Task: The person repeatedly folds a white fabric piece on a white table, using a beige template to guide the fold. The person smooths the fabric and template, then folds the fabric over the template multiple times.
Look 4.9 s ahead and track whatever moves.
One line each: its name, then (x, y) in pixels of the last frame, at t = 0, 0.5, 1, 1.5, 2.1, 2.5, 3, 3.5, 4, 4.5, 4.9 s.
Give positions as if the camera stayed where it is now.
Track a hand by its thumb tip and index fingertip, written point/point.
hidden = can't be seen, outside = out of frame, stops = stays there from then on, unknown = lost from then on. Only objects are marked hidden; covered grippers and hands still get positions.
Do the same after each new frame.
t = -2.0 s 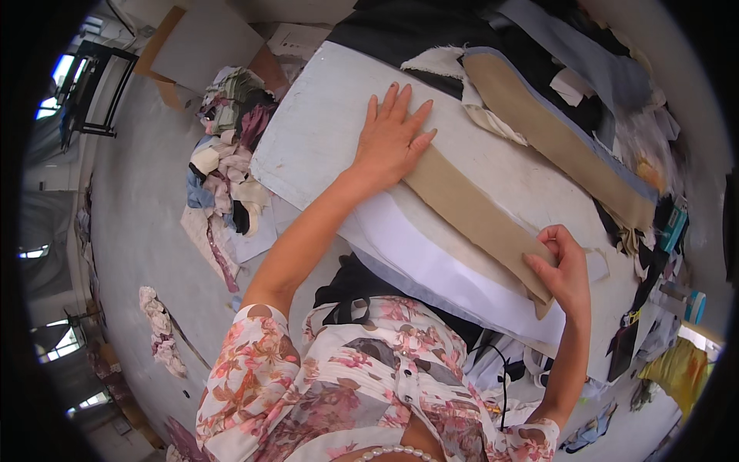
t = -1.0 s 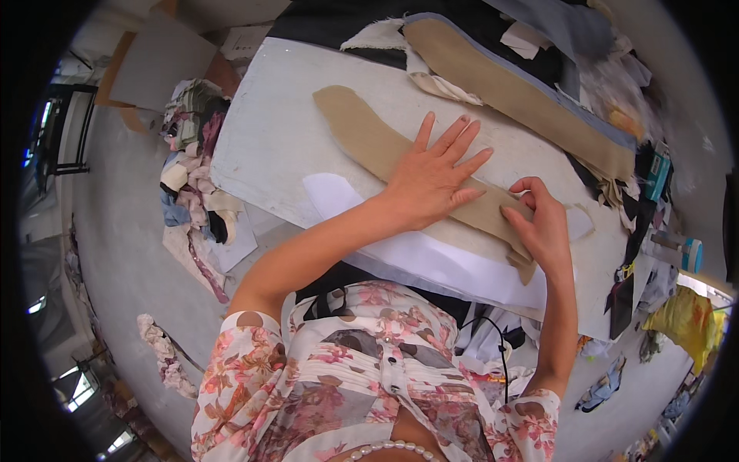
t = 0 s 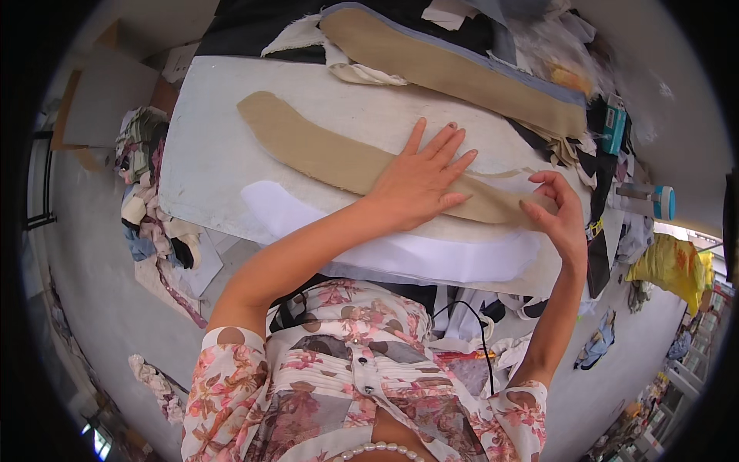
sheer white interfacing strip: (381, 251) (381, 251) (381, 251) (381, 251) (375, 222) (358, 220) (452, 188) (380, 182) (368, 159) (373, 162) (374, 163)
left hand: (464, 199)/(471, 151) (463, 198)/(479, 164) (461, 198)/(477, 162) (244, 148)/(250, 126) (283, 189)/(270, 159) (306, 195)/(327, 193) (361, 117)/(382, 104) (281, 122)/(280, 127) (260, 103)/(256, 109) (288, 101)/(278, 76) (317, 109)/(309, 74)
right hand: (523, 207)/(530, 180) (524, 188)/(538, 166) (507, 190)/(526, 153) (329, 230)/(334, 218) (347, 193)/(345, 189) (342, 219)/(334, 205) (536, 244)/(535, 203) (478, 226)/(480, 197) (453, 194)/(453, 168) (453, 189)/(453, 161) (452, 186)/(456, 157)

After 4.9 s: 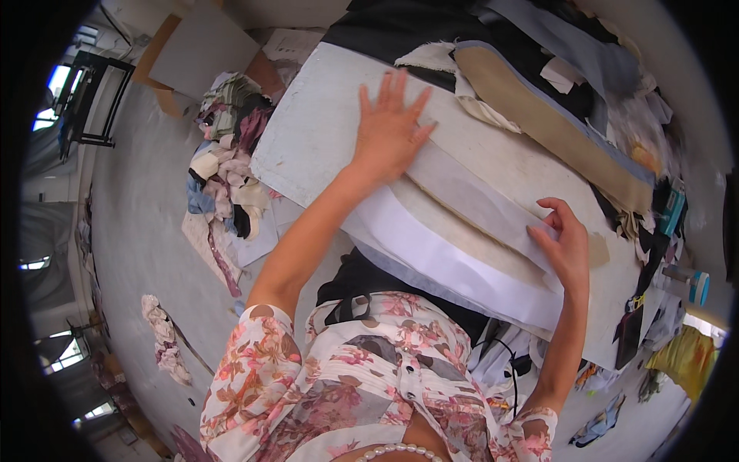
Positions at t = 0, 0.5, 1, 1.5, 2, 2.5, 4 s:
sheer white interfacing strip: (468, 194) (475, 203) (466, 207) (477, 209) (471, 205) stops
left hand: (436, 129)/(434, 95) (477, 177)/(487, 141) (510, 215)/(526, 181) (506, 213)/(522, 184) (504, 213)/(523, 183) (512, 215)/(528, 180) (525, 56)/(532, 49)
right hand: (533, 232)/(543, 207) (547, 237)/(557, 211) (566, 249)/(577, 224) (590, 256)/(603, 236) (606, 250)/(615, 244) (605, 204)/(599, 210) (559, 115)/(545, 82)

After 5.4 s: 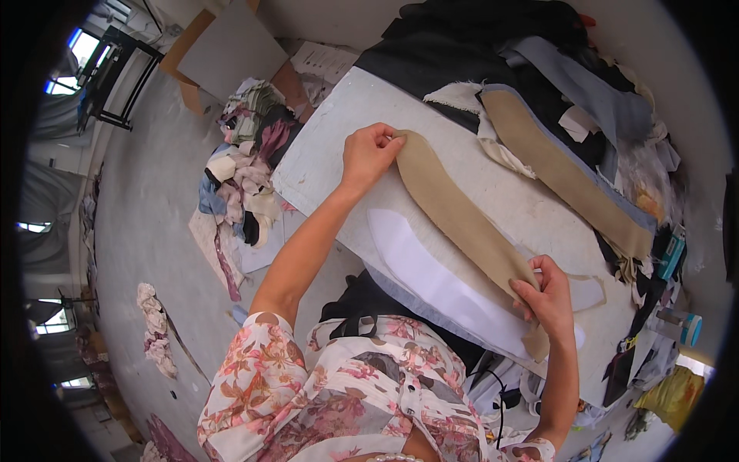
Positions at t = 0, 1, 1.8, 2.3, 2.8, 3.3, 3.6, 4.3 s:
beige curved fabric strip: (468, 229) (481, 239) (480, 241) (485, 246) (477, 245) (487, 248) (489, 249) (488, 234)
left hand: (402, 139)/(397, 140) (462, 177)/(459, 138) (473, 196)/(474, 154) (515, 265)/(532, 229) (514, 263)/(533, 229) unknown
right hand: (513, 282)/(524, 274) (525, 279)/(536, 267) (545, 281)/(557, 267) (567, 307)/(578, 289) (569, 289)/(582, 276) (592, 302)/(604, 285) (593, 291)/(606, 275) (590, 309)/(606, 295)

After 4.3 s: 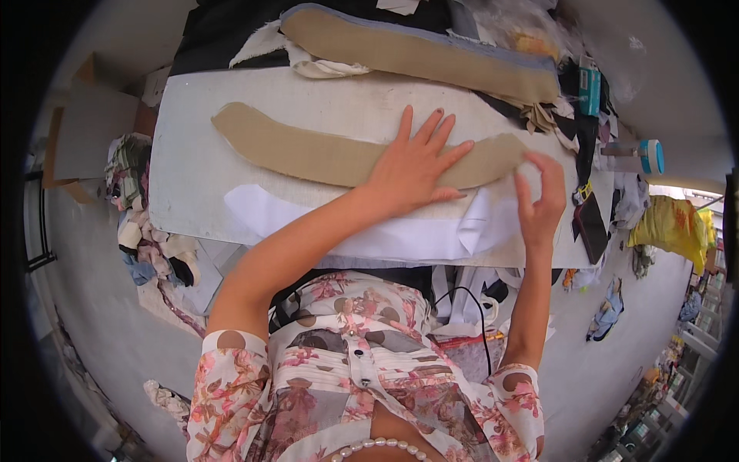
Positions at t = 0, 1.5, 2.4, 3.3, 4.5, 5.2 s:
sheer white interfacing strip: (369, 240) (358, 220) (362, 219) (349, 216) (399, 182) (346, 152)
left hand: (456, 195)/(468, 143) (262, 210)/(247, 189) (286, 211)/(286, 214) (280, 217)/(286, 195) (288, 131)/(291, 132) (242, 115)/(236, 122)
right hand: (513, 176)/(526, 154) (296, 210)/(298, 207) (320, 197)/(318, 194) (307, 234)/(297, 162) (497, 208)/(507, 199) (432, 174)/(436, 157)

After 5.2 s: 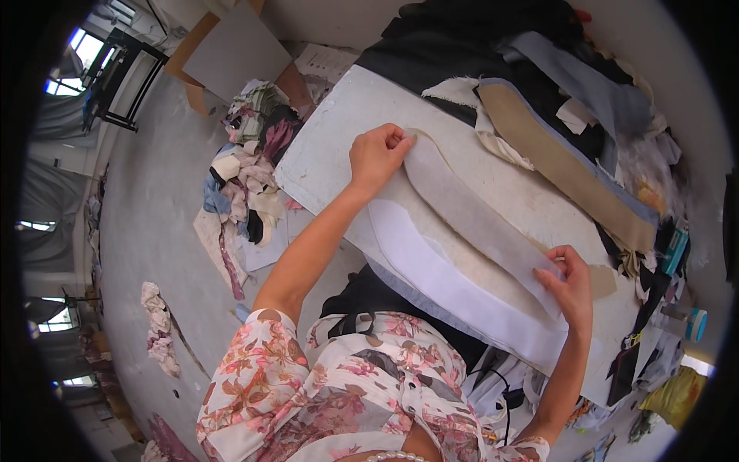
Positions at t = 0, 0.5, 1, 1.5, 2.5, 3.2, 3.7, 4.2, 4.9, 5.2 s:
sheer white interfacing strip: (476, 219) (484, 228) (484, 233) (478, 228) (488, 234) (493, 239) (486, 230) stops
beige curved fabric strip: (566, 169) (566, 169) (566, 169) (566, 169) (566, 169) (566, 169) (566, 169) (566, 169) (583, 184) (573, 173)
left hand: (411, 141)/(401, 142) (448, 160)/(448, 130) (500, 212)/(511, 177) (535, 263)/(556, 233) (548, 292)/(572, 259) (546, 293)/(571, 261) (547, 292)/(572, 262) (526, 245)/(533, 234) (512, 105)/(515, 109) (543, 94)/(548, 100)
right hand: (538, 274)/(547, 261) (541, 270)/(550, 258) (541, 269)/(553, 255) (551, 273)/(564, 257) (577, 281)/(589, 264) (612, 283)/(621, 275) (633, 266)/(625, 275) (520, 126)/(524, 117) (525, 113)/(526, 103) (572, 165)/(571, 135)

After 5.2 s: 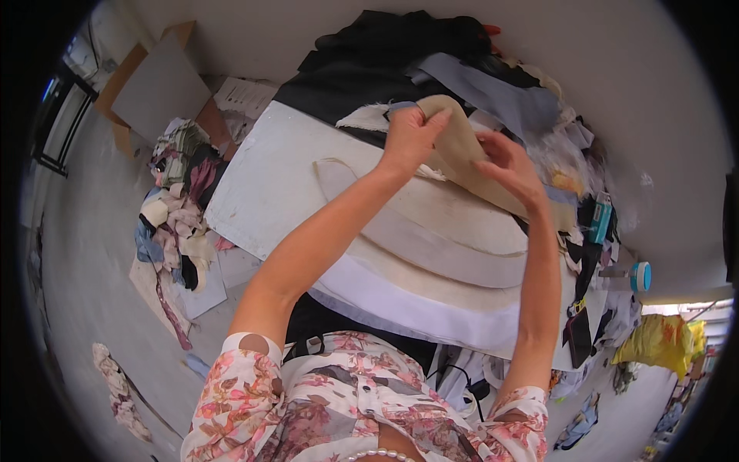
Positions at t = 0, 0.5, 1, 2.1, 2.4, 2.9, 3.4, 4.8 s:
beige curved fabric strip: (485, 176) (521, 213) (400, 248) (412, 246) (404, 240) (405, 245) (412, 249) (412, 248)
left hand: (448, 111)/(453, 115) (458, 140)/(463, 141) (327, 175)/(326, 179) (369, 188)/(368, 161) (366, 186)/(367, 159) (424, 224)/(430, 194) unknown
right hand: (481, 169)/(478, 142) (577, 285)/(583, 277) (467, 291)/(479, 280) (468, 271)/(476, 259) (473, 261)/(479, 253) (470, 259)/(476, 248) (488, 267)/(497, 252) (531, 265)/(542, 250)

